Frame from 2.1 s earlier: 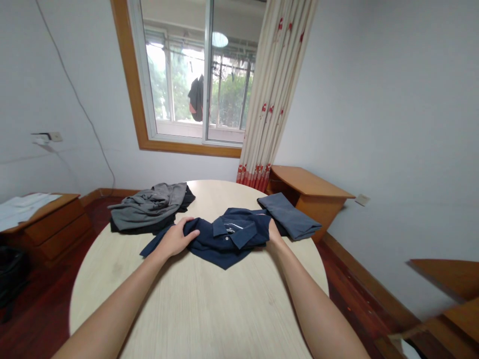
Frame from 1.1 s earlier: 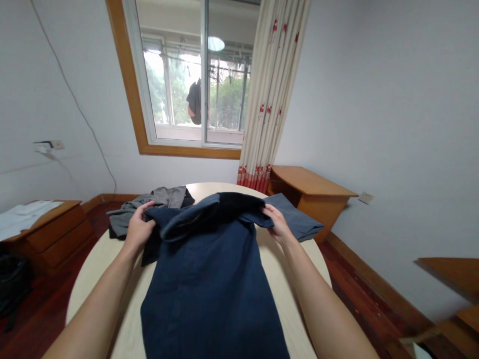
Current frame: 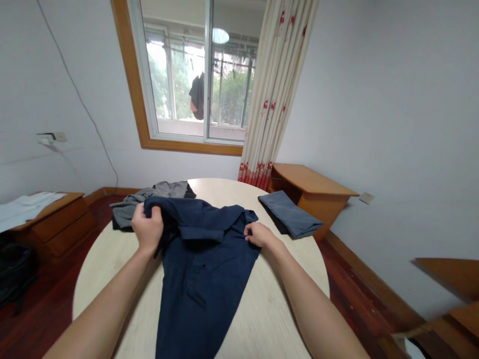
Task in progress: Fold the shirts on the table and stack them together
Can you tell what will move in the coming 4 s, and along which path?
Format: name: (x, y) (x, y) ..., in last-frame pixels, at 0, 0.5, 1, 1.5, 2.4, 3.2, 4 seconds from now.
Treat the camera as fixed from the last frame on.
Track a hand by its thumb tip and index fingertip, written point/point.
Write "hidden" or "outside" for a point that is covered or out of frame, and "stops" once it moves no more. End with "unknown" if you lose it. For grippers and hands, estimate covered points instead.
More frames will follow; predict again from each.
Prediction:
navy blue collared shirt: (206, 267) (213, 279) (214, 268) (222, 220) (228, 233) (224, 229) (225, 259)
left hand: (154, 205)/(155, 207) (173, 214)/(169, 198) (148, 202)/(148, 196) (181, 177)/(177, 166) (228, 310)/(221, 256) (172, 239)/(173, 235) (164, 323)/(164, 325)
right hand: (248, 241)/(246, 238) (255, 239)/(249, 225) (263, 215)/(261, 216) (259, 181)/(260, 177) (238, 244)/(237, 242) (293, 257)/(280, 248) (288, 281)/(287, 280)

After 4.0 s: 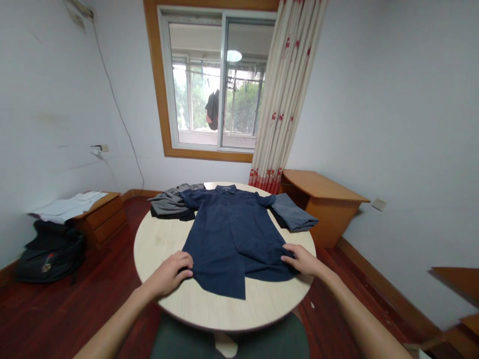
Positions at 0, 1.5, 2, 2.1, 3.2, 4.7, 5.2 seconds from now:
navy blue collared shirt: (233, 236) (230, 229) (230, 237) (230, 237) (232, 232) (230, 249) (228, 251)
left hand: (193, 269)/(192, 272) (223, 259)/(218, 268) (225, 267)/(224, 270) (229, 280)/(228, 274) (178, 250)/(179, 254) (204, 231)/(199, 223) (221, 218)/(217, 212)
right hand: (280, 256)/(280, 257) (256, 266)/(259, 258) (260, 280)/(248, 274) (255, 273)/(249, 268) (295, 251)/(291, 253) (259, 231)/(264, 224) (239, 217)/(244, 212)

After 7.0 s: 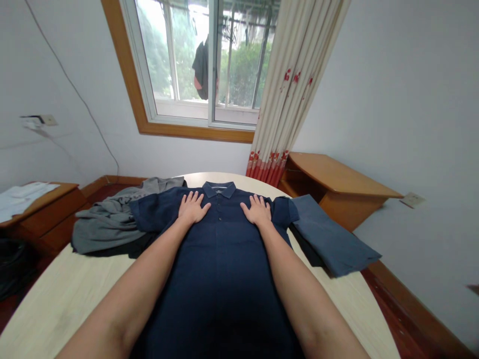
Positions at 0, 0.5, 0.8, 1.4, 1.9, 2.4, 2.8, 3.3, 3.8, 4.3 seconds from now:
navy blue collared shirt: (219, 261) (219, 274) (218, 283) (216, 291) (216, 292) (216, 298) (216, 298) (216, 297) (216, 300) (208, 294)
left hand: (209, 203)/(202, 194) (202, 211)/(206, 211) (206, 226)/(206, 220) (189, 215)/(185, 204) (146, 211)/(143, 208) (130, 191)/(131, 194) (149, 220)/(142, 211) (148, 246)/(147, 233) (149, 259)/(165, 237) (132, 258)/(143, 252)
right hand: (242, 202)/(251, 196) (254, 202)/(253, 199) (250, 210)/(248, 208) (250, 224)/(256, 215) (250, 224)/(255, 215) (251, 224)/(255, 215) (250, 224)/(255, 215) (250, 224)/(255, 215) (251, 224)/(254, 216) (171, 214)/(177, 205)

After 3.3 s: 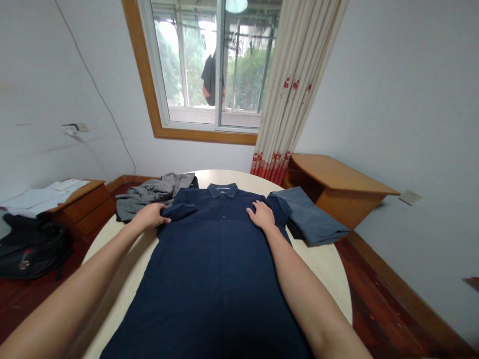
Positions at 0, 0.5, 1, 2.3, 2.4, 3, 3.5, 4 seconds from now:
left hand: (169, 219)/(168, 211) (171, 225)/(182, 211) (159, 225)/(166, 221) (168, 220)/(170, 224) (167, 219)/(167, 225) (162, 227)/(164, 226) (191, 228)/(191, 215) (191, 227)/(189, 214)
right hand: (248, 209)/(253, 203) (248, 208)/(251, 203) (186, 198)/(189, 193) (188, 195)/(190, 197) (189, 203)/(193, 204) (169, 202)/(174, 193) (202, 207)/(205, 198) (278, 204)/(285, 201)

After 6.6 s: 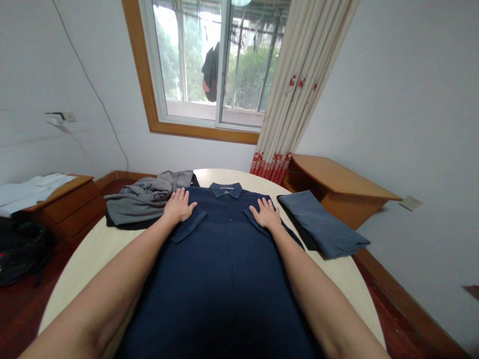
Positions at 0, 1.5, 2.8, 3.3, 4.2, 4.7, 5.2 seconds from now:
navy blue collared shirt: (226, 261) (226, 304) (230, 258) (231, 272) (233, 276) (249, 283) (247, 285)
left hand: (196, 202)/(187, 191) (169, 271)/(169, 258) (226, 216)/(223, 201) (200, 259)/(196, 239) (133, 342)/(130, 307) outside/(232, 330) outside
right hand: (251, 205)/(259, 199) (274, 257)/(281, 250) (238, 208)/(242, 198) (259, 246)/(264, 233) (296, 288)/(297, 267) stops

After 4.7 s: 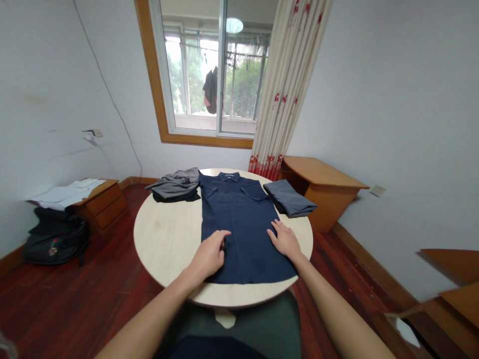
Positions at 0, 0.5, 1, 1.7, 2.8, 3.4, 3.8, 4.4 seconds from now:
navy blue collared shirt: (239, 223) (239, 224) (239, 224) (241, 226) (241, 214) stops
left hand: (217, 251)/(230, 234) (227, 254)/(234, 246) (229, 254)/(234, 249) (208, 270)/(211, 272) (211, 176)/(212, 174) (221, 178)/(221, 176) (225, 183)/(222, 180) (226, 195)/(221, 189)
right hand: (269, 230)/(272, 223) (269, 230)/(272, 223) (269, 230)/(271, 223) (233, 239)/(229, 233) (224, 219)/(217, 218) (228, 221)/(222, 221) (229, 220)/(223, 220) (229, 209)/(227, 207)

